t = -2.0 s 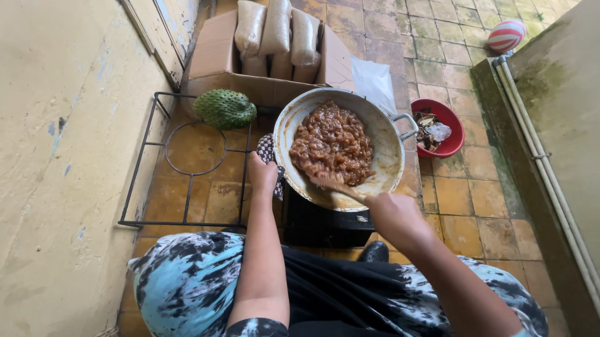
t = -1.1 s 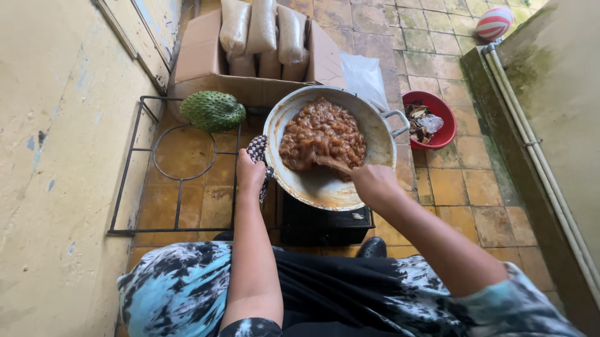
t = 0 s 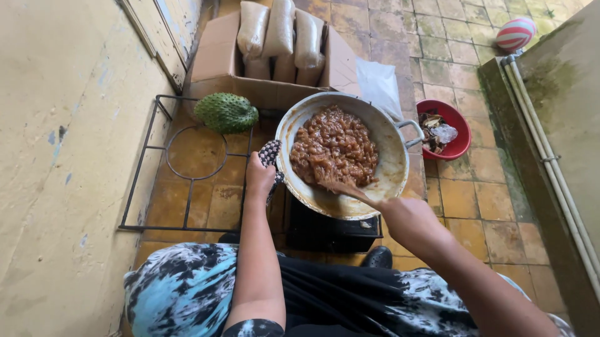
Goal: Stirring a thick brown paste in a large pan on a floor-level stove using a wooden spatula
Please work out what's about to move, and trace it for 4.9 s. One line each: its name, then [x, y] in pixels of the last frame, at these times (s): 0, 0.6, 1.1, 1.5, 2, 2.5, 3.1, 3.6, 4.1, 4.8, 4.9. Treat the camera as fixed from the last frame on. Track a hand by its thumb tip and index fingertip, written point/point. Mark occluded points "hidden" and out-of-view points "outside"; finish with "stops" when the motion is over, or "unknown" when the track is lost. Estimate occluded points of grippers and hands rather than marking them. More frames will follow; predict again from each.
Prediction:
wooden spatula: [354, 193] [341, 202] [355, 208] [358, 181] [365, 179] [349, 173] [354, 194] [350, 201] [356, 185] [343, 181] [346, 205]
right hand: [391, 215]/[386, 216] [385, 226]/[375, 225] [389, 234]/[389, 240] [387, 196]/[384, 202] [390, 196]/[390, 200] [366, 193]/[366, 192] [376, 223]/[373, 218] [368, 234]/[368, 222] [383, 204]/[380, 206] [369, 206]/[373, 208] [380, 235]/[381, 240]

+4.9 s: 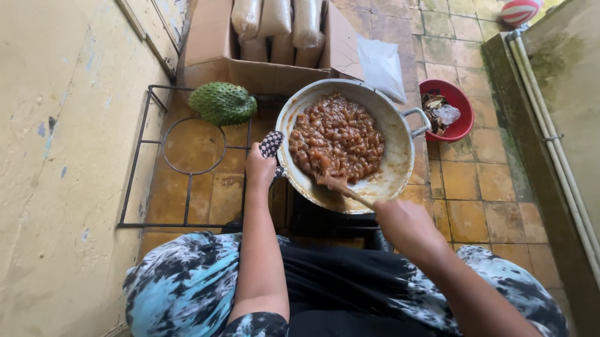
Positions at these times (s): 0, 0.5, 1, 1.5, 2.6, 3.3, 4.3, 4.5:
wooden spatula: [349, 192] [335, 189] [342, 185] [364, 175] [373, 193] [352, 161] [417, 174] [410, 159]
right hand: [385, 222]/[385, 226] [370, 218]/[371, 221] [383, 207]/[379, 214] [403, 189]/[404, 198] [409, 213]/[406, 214] [373, 176]/[375, 177] [439, 193]/[459, 201] [435, 181]/[447, 179]

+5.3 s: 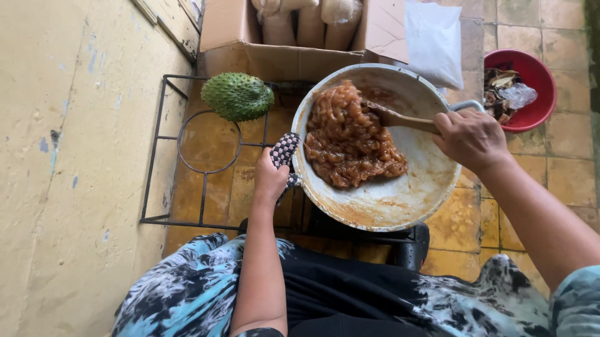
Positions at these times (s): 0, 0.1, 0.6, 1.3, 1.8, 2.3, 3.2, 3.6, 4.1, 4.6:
wooden spatula: [401, 120] [393, 124] [412, 181] [468, 150] [420, 182] [349, 168] [436, 179] [394, 195] [479, 173] [385, 186]
left hand: [281, 169]/[281, 157] [282, 162]/[282, 156] [269, 149]/[280, 153] [274, 150]/[282, 151] [274, 145]/[284, 149] [280, 144]/[284, 151] [274, 144]/[278, 153] [275, 143]/[281, 152] [279, 151]/[284, 161] [279, 144]/[282, 151]
right hand: [433, 125]/[450, 125] [436, 124]/[444, 128] [499, 205]/[497, 207] [515, 175]/[544, 178] [463, 205]/[469, 199] [354, 201]/[365, 211] [452, 226]/[425, 229] [401, 224]/[385, 227] [521, 213]/[552, 224] [396, 217]/[411, 211]

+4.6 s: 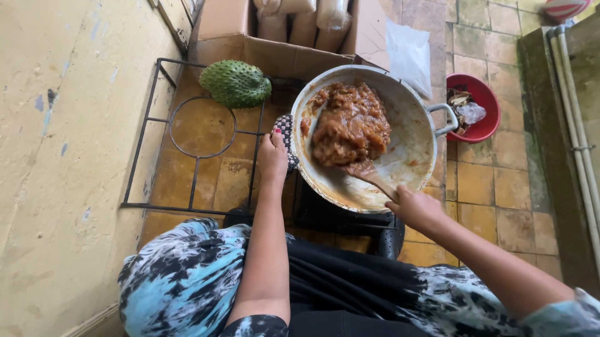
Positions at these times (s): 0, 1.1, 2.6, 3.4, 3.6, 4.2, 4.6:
wooden spatula: [374, 178] [402, 174] [395, 185] [395, 185] [395, 185] [395, 185] [404, 186]
left hand: [279, 131]/[280, 140] [284, 130]/[276, 138] [249, 191]/[247, 191] [249, 198]/[248, 196] [253, 192]/[250, 194] [255, 189]/[250, 187] [249, 153]/[248, 152]
right hand: [386, 204]/[399, 200] [413, 189]/[397, 206] [385, 217]/[390, 215] [389, 219]/[392, 217] [390, 218]/[392, 217] [394, 215]/[395, 216] [410, 210]/[420, 223]

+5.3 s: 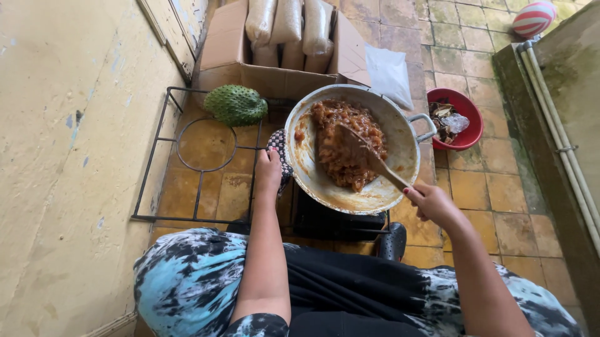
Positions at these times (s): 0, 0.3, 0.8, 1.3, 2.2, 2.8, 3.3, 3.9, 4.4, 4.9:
wooden spatula: [377, 163] [384, 170] [390, 160] [408, 149] [415, 166] [371, 198] [331, 138] [405, 165] [433, 176] [407, 128]
left hand: [274, 151]/[273, 152] [275, 151]/[273, 150] [274, 149]/[273, 154] [275, 149]/[275, 155] [270, 153]/[273, 155] [272, 155]/[272, 159] [273, 154]/[270, 157] [277, 152]/[271, 150] [282, 154]/[271, 149] [284, 159]/[276, 156]
right hand: [410, 191]/[410, 195] [407, 191]/[405, 196] [406, 177]/[405, 179] [430, 167]/[431, 171] [444, 183]/[446, 179] [413, 209]/[410, 212] [341, 149]/[335, 161] [428, 184]/[420, 196] [456, 191]/[465, 199] [429, 147]/[433, 124]

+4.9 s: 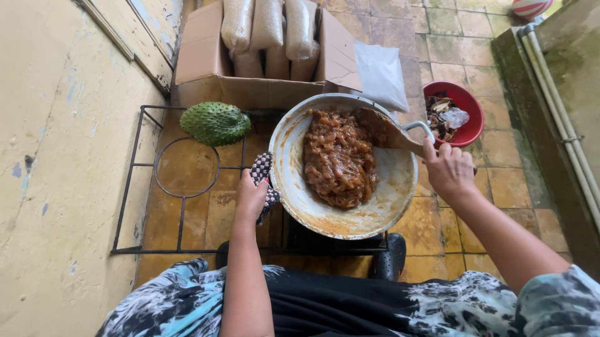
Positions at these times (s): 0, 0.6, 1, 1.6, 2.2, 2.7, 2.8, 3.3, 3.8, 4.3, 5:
wooden spatula: [401, 139] [335, 135] [380, 162] [392, 135] [339, 128] [380, 161] [397, 160] [408, 174] [365, 156] [354, 177] [428, 164]
right hand: [426, 159]/[429, 135] [377, 132]/[371, 127] [433, 189]/[427, 177] [415, 154]/[417, 146] [374, 122]/[374, 122] [433, 163]/[426, 155] [455, 169]/[452, 163] [432, 192]/[436, 185] [410, 174]/[405, 167] [398, 188]/[394, 181] [461, 175]/[478, 172]

